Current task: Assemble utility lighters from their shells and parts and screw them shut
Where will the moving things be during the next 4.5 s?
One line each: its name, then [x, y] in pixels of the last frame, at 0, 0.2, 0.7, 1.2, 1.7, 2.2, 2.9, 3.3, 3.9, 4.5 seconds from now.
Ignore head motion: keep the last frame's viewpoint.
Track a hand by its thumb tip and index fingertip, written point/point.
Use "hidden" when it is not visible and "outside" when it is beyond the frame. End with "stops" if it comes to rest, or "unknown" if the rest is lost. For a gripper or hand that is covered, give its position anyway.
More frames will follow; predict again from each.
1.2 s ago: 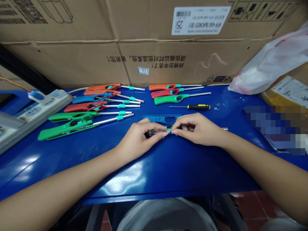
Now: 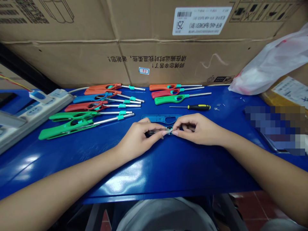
left hand: [166, 133]/[169, 131] [166, 132]/[169, 132] [166, 133]/[169, 131] [164, 132]/[164, 131] [162, 129]/[163, 128] [162, 129]/[162, 128] [161, 133]/[161, 133] [161, 132]/[160, 134] [161, 132]/[162, 132] [165, 141]/[172, 134]
right hand: [173, 133]/[173, 134] [173, 132]/[173, 134] [171, 130]/[172, 133] [178, 124]/[178, 125] [177, 127]/[176, 128] [177, 129]/[176, 130] [174, 137]/[166, 134] [175, 146]/[162, 133] [183, 132]/[187, 131] [178, 134]/[184, 132]

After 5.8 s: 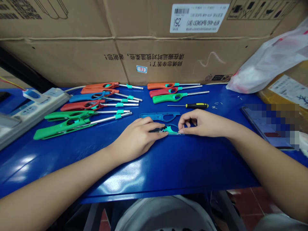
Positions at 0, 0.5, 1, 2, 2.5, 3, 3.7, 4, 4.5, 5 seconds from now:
blue lighter shell cover: [160, 117] [160, 117] [160, 117] [163, 117] [162, 122] [161, 132] stops
left hand: [159, 137]/[168, 134] [159, 136]/[168, 134] [160, 137]/[167, 134] [148, 119]/[153, 116] [153, 129]/[157, 119] [151, 138]/[155, 129] stops
right hand: [179, 133]/[181, 133] [180, 133]/[181, 133] [180, 132]/[180, 133] [175, 120]/[177, 120] [176, 118]/[170, 116] [174, 136]/[167, 126] [174, 136]/[166, 127] [175, 135]/[166, 126] [174, 135]/[167, 126] [172, 134]/[165, 124]

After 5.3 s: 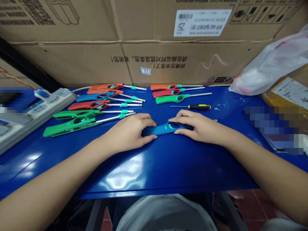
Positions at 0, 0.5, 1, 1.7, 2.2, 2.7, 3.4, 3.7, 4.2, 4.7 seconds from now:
blue lighter shell cover: [164, 129] [164, 127] [164, 126] [165, 128] [167, 123] [168, 125] [167, 128] [164, 125] [167, 123] [169, 120]
blue lighter body with metal nozzle: [169, 130] [169, 129] [169, 128] [169, 129] [171, 124] [171, 126] [171, 128] [169, 126] [172, 122] [174, 120]
left hand: [155, 136]/[157, 128] [154, 132]/[156, 125] [154, 133]/[155, 127] [155, 135]/[157, 128] [158, 129]/[156, 126] [160, 130]/[157, 130] [165, 134]/[166, 129] [163, 118]/[154, 135] [164, 128]/[169, 119] [164, 126]/[168, 116]
right hand: [175, 132]/[167, 122] [182, 129]/[180, 126] [182, 127]/[182, 128] [183, 130]/[185, 130] [183, 123]/[185, 123] [179, 125]/[178, 125] [178, 127]/[177, 127] [174, 134]/[165, 118] [179, 127]/[169, 115] [180, 123]/[172, 117]

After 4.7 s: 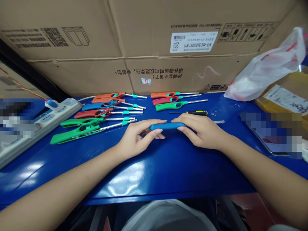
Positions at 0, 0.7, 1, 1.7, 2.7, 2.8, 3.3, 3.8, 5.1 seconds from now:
blue lighter shell cover: [168, 126] [166, 126] [167, 129] [156, 118] [163, 128] [163, 128] [162, 125] [165, 127] [173, 134]
blue lighter body with metal nozzle: [172, 126] [171, 127] [171, 129] [162, 118] [169, 127] [168, 127] [169, 125] [171, 128] [179, 134]
black and yellow screwdriver: [194, 113] [194, 113] [194, 113] [194, 113] [194, 113] [194, 113] [194, 113] [194, 113] [221, 95]
left hand: [163, 132]/[167, 122] [163, 129]/[161, 122] [164, 133]/[163, 125] [148, 117]/[150, 114] [161, 126]/[161, 130] [161, 126]/[162, 129] [162, 132]/[161, 117] [160, 125]/[162, 127] [163, 140]/[165, 131]
right hand: [179, 129]/[171, 123] [174, 134]/[170, 119] [176, 128]/[176, 129] [189, 117]/[189, 114] [184, 123]/[178, 120] [184, 123]/[178, 121] [186, 122]/[181, 121] [192, 128]/[183, 130] [223, 81]/[224, 88]

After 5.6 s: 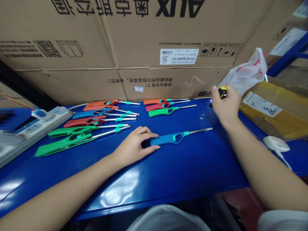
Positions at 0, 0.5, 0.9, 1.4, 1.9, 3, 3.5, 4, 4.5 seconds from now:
black and yellow screwdriver: [219, 95] [224, 95] [218, 93] [178, 108] [178, 114] [172, 117] [168, 121] stops
small silver screw: hidden hidden hidden [153, 134] [154, 136] [150, 142] [151, 145] stops
left hand: [159, 147]/[160, 137] [162, 150]/[162, 137] [162, 150]/[162, 138] [159, 142]/[158, 128] [157, 137]/[157, 137] [162, 152]/[160, 137] [160, 151]/[162, 141] stops
right hand: [214, 88]/[218, 95] [227, 78]/[230, 90] [211, 83]/[213, 93] [186, 82]/[183, 98] [185, 92]/[183, 104] [168, 110]/[174, 110] [162, 118]/[170, 115] [160, 121]/[169, 118] [161, 122]/[169, 117]

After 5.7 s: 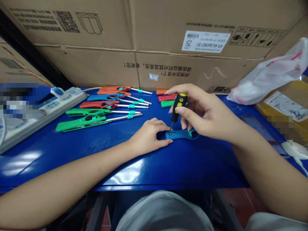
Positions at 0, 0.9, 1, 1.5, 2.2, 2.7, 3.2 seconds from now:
black and yellow screwdriver: [178, 108] [183, 114] [182, 112] [182, 109] [184, 115] [182, 110] [181, 109]
right hand: [174, 112]/[165, 96] [176, 114]/[173, 104] [177, 108]/[172, 104] [184, 106]/[170, 97] [172, 115]/[174, 106] [177, 108]/[172, 94] [179, 110]/[169, 96]

